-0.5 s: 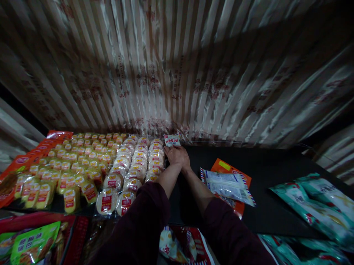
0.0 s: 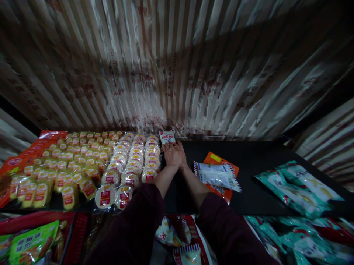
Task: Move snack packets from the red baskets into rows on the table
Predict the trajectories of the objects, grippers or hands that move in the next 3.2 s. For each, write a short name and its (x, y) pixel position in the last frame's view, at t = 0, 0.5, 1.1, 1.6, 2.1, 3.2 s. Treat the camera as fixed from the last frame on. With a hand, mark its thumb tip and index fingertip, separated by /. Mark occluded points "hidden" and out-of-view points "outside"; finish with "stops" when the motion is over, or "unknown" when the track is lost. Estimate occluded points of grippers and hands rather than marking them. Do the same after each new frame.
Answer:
white snack packet with striped edges: hidden hidden hidden (157, 227) (159, 228) outside
right hand: (171, 151)/(168, 147) (179, 167)/(174, 163) (168, 236)/(158, 226) (162, 234)/(166, 218) (163, 233)/(166, 217) (176, 259)/(173, 251)

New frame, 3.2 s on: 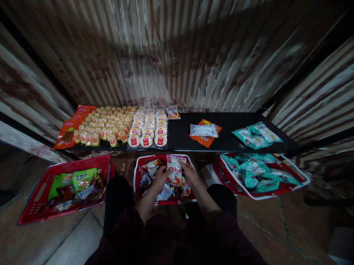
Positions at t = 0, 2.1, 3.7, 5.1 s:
white snack packet with striped edges: (175, 169) (163, 170) (166, 172) (179, 169)
left hand: (173, 168)/(172, 169) (165, 166)/(164, 166) (162, 167)/(166, 167) (173, 175)/(171, 170)
right hand: (179, 160)/(177, 162) (165, 183)/(165, 171) (175, 179)/(171, 171) (182, 175)/(182, 169)

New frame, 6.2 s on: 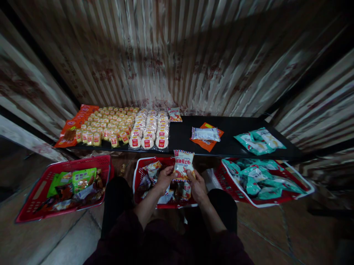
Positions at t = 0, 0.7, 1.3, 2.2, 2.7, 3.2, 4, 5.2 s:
white snack packet with striped edges: (183, 165) (184, 144) (185, 130) (183, 121) (180, 119) (177, 118) (177, 118) (176, 121)
left hand: (179, 174)/(176, 167) (178, 153)/(177, 147) (178, 140)/(178, 134) (180, 132)/(178, 124) (180, 130)/(178, 122) (180, 129)/(179, 123) (179, 131)/(177, 124) (184, 137)/(183, 131)
right hand: (188, 171)/(186, 166) (189, 149)/(190, 145) (189, 136)/(191, 131) (186, 126)/(187, 122) (183, 124)/(184, 120) (180, 123)/(181, 120) (180, 120)/(182, 119) (184, 129)/(182, 127)

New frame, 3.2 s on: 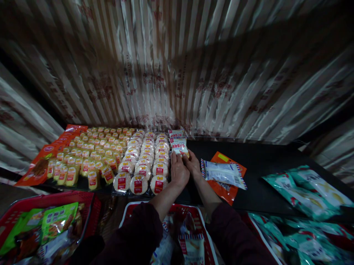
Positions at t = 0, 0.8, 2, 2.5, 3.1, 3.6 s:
white snack packet with striped edges: outside outside outside outside outside (159, 252)
left hand: (183, 165)/(181, 154) (182, 167)/(179, 155) (189, 182)/(187, 170) (179, 233)/(183, 222) (159, 264)/(154, 242) outside/(154, 241)
right hand: (183, 154)/(185, 149) (182, 150)/(185, 146) (188, 167)/(185, 162) (175, 212)/(168, 204) (167, 251)/(165, 237) (165, 254)/(165, 237)

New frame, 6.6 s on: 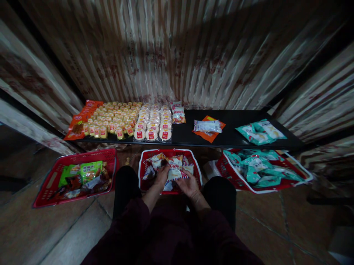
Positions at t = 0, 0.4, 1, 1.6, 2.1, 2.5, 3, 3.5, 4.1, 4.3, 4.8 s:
white snack packet with striped edges: (175, 169) (176, 174) (176, 176) (175, 174) (173, 173) (172, 168) (174, 168) (175, 166) (177, 165) (178, 165) (181, 163)
left hand: (168, 166)/(171, 167) (163, 163)/(162, 161) (166, 165)/(163, 166) (166, 164)/(163, 167) (164, 167)/(162, 168) (164, 167)/(161, 168) (166, 170)/(164, 169) (169, 168)/(166, 169) (170, 169)/(168, 169) (171, 170)/(170, 166) (176, 172)/(176, 163)
right hand: (180, 171)/(177, 167) (182, 172)/(180, 169) (180, 164)/(176, 166) (177, 163)/(176, 162) unknown

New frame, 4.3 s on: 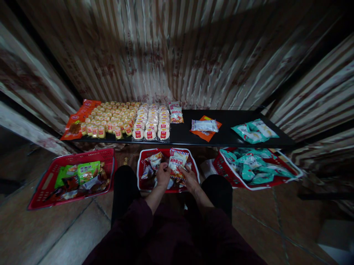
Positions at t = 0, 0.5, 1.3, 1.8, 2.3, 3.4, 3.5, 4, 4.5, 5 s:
white snack packet with striped edges: (177, 163) (179, 161) (180, 159) (183, 152) (187, 149) (177, 156) (178, 155) (182, 154) (189, 149) (186, 141)
left hand: (170, 169)/(168, 165) (175, 170)/(174, 162) (176, 168)/(176, 161) (178, 163)/(177, 155) (184, 159)/(180, 150) unknown
right hand: (179, 166)/(179, 164) (181, 166)/(181, 163) (182, 163)/(183, 159) (187, 159)/(188, 154) unknown

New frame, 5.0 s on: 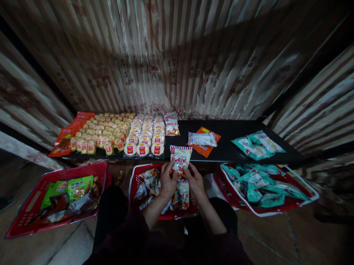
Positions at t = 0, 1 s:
white snack packet with striped edges: (180, 160) (178, 141)
left hand: (175, 172)/(175, 161) (174, 151)/(173, 142)
right hand: (185, 168)/(185, 161) (183, 144)/(182, 142)

